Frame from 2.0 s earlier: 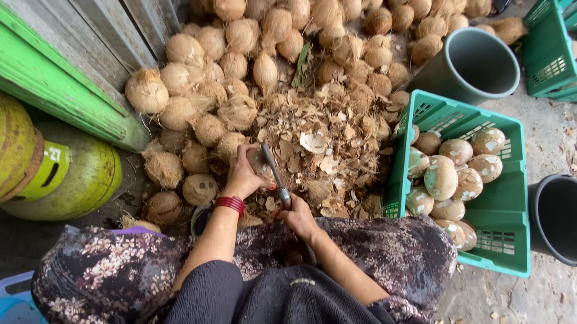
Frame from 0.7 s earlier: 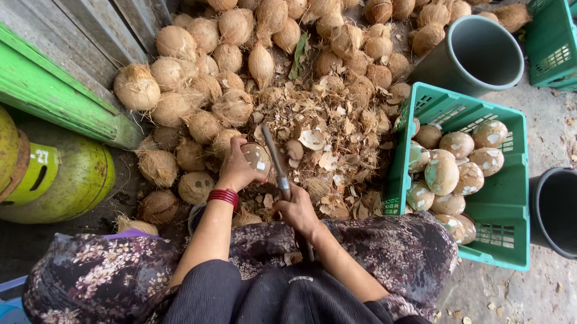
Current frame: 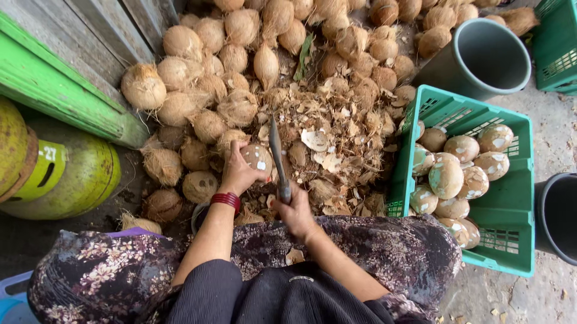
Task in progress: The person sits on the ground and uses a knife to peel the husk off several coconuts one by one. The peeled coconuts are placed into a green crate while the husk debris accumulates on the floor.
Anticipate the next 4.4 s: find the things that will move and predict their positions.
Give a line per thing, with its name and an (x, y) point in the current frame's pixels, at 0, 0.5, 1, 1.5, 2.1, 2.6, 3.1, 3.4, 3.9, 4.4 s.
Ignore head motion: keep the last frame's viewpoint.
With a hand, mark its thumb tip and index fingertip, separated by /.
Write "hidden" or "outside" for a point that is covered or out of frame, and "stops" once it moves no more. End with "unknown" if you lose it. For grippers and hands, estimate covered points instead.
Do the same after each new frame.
metal cleaver knife: (279, 165) (269, 172) (290, 169) (275, 169) (259, 159) (283, 159) (285, 170) (280, 163) (285, 166) (288, 166)
left hand: (268, 177)/(245, 144) (273, 177)/(252, 141) (269, 182)/(255, 138) (273, 175)/(255, 141) (272, 167)/(259, 139) (269, 177)/(257, 139) (268, 166)/(236, 145) (271, 175)/(249, 133) (273, 172)/(245, 138) (275, 170)/(251, 140)

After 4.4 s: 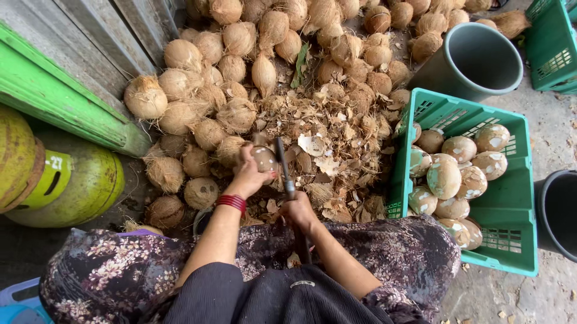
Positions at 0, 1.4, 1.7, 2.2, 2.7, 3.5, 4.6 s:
metal cleaver knife: (286, 171) (275, 179) (267, 170) (280, 170) (274, 176) (286, 159) (282, 166)
smooth brown oval coconut with white spots: (261, 163) (247, 165) (252, 168) (259, 163) (251, 163) (250, 164) (257, 164)
left hand: (273, 175)/(249, 147) (264, 186)/(240, 149) (269, 181)/(251, 145) (271, 184)/(252, 148) (267, 178)/(238, 148) (261, 183)/(245, 147) (265, 185)/(252, 149)
right hand: (280, 209)/(282, 204) (279, 216)/(283, 211) (277, 204)/(274, 197) (277, 207)/(280, 202) (268, 215)/(274, 211) (284, 203)/(288, 199) (285, 212)/(288, 207)

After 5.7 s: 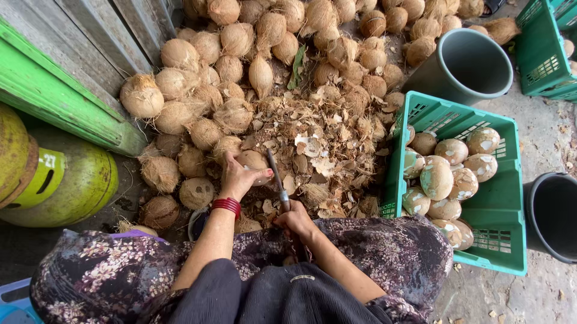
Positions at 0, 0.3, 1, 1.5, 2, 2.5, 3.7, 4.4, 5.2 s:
metal cleaver knife: (278, 180) (266, 165) (288, 175) (291, 173) (290, 174) (292, 172) (288, 174) (282, 174) (280, 154)
left hand: (272, 174)/(238, 151) (272, 183)/(254, 151) (269, 186)/(251, 149) (267, 187)/(250, 150) (266, 186)/(247, 151) (271, 182)/(248, 146) (272, 181)/(243, 147) (265, 186)/(249, 148) (259, 180)/(242, 148)
right hand: (276, 219)/(284, 215) (276, 211)/(277, 201) (283, 207)/(279, 203) (285, 212)/(282, 202) (284, 212)/(284, 207) (289, 211)/(289, 202) (276, 210)/(280, 206) (279, 207)/(280, 203) (277, 198)/(285, 197)

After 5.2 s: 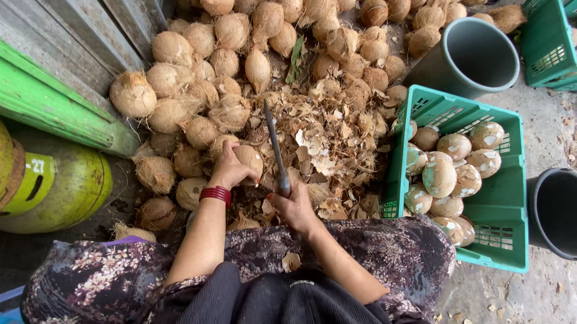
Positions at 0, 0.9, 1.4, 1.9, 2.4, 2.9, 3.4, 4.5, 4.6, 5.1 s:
metal cleaver knife: (276, 153) (278, 167) (275, 154) (273, 156) (269, 177) (265, 179) (274, 176) (271, 173) (270, 175) (281, 180)
smooth brown oval coconut with white spots: (245, 163) (244, 159) (249, 162) (245, 168) (223, 139) (438, 183) (461, 206) stops
dark reddish-brown husked coconut: (156, 213) (156, 213) (156, 213) (156, 213) (156, 213) (156, 213) (156, 213) (159, 198) (161, 199) (213, 168)
left hand: (256, 179)/(237, 146) (258, 172)/(240, 140) (264, 180)/(245, 145) (252, 187)/(250, 150) (230, 133)/(212, 126) (443, 211)/(415, 170) (195, 187)/(176, 182) (174, 210)/(149, 189) (178, 207)/(147, 190) (227, 181)/(194, 161)
right hand: (274, 198)/(282, 197) (278, 208)/(278, 205) (277, 200)/(283, 201) (273, 198)/(282, 199) (285, 211)/(283, 205) (281, 214)/(281, 206) (271, 209)/(272, 205) (269, 206)/(271, 205) (271, 209)/(272, 209) (277, 211)/(281, 202)

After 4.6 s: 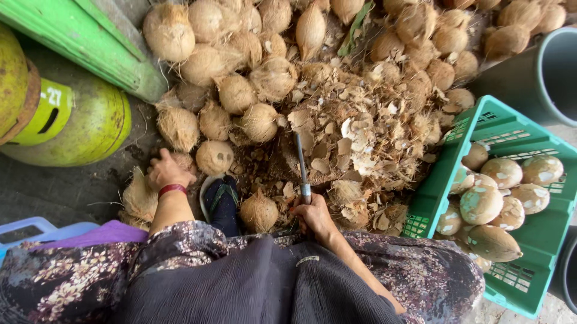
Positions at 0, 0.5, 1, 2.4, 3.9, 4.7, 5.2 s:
metal cleaver knife: (302, 171) (315, 181) (334, 191) (312, 174) (325, 180) (340, 172) (349, 161)
dark reddish-brown husked coconut: (178, 166) (243, 154) (299, 166) (170, 178) stops
pale fibrous coconut: (141, 197) (141, 197) (141, 197) (141, 197) (277, 161) (285, 165) (271, 163)
left hand: (194, 178)/(165, 153) (256, 170)/(223, 137) (301, 189)/(297, 148) (171, 192)/(130, 171) (290, 181)/(267, 135) (291, 188)/(290, 138) (283, 164)/(248, 145)
right hand: (294, 209)/(296, 209) (302, 214)/(309, 206) (316, 229)/(321, 226) (306, 211)/(312, 208) (311, 216)/(314, 215) (314, 219)/(320, 222) (337, 198)/(336, 192)

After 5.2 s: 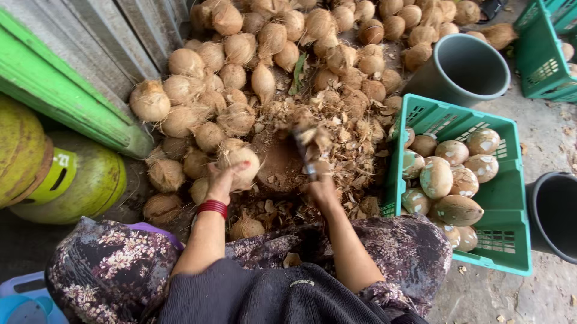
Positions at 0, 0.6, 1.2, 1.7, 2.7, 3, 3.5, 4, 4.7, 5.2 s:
metal cleaver knife: (305, 155) (285, 173) (278, 177) (280, 172) (310, 160) (282, 166) (287, 175) (280, 171) (281, 156) (280, 172)
pale fibrous coconut: (239, 166) (238, 181) (252, 160) (248, 156) (254, 166) (256, 156) (261, 162) (260, 159) (259, 157) (258, 165)
left hand: (249, 164)/(221, 160) (246, 168)/(227, 161) (258, 142)/(236, 141) (254, 142)/(234, 138) (264, 178)/(244, 142) (270, 172)/(243, 138) (274, 181)/(255, 143) (271, 175)/(257, 141) (267, 178)/(254, 144) (271, 181)/(252, 141)
right hand: (303, 187)/(301, 183) (282, 204)/(284, 203) (268, 210)/(273, 208) (269, 203)/(276, 199) (302, 197)/(308, 194) (280, 199)/(283, 193) (281, 205)/(284, 204) (275, 206)/(280, 203) (283, 199)/(288, 201) (284, 207)/(285, 204)

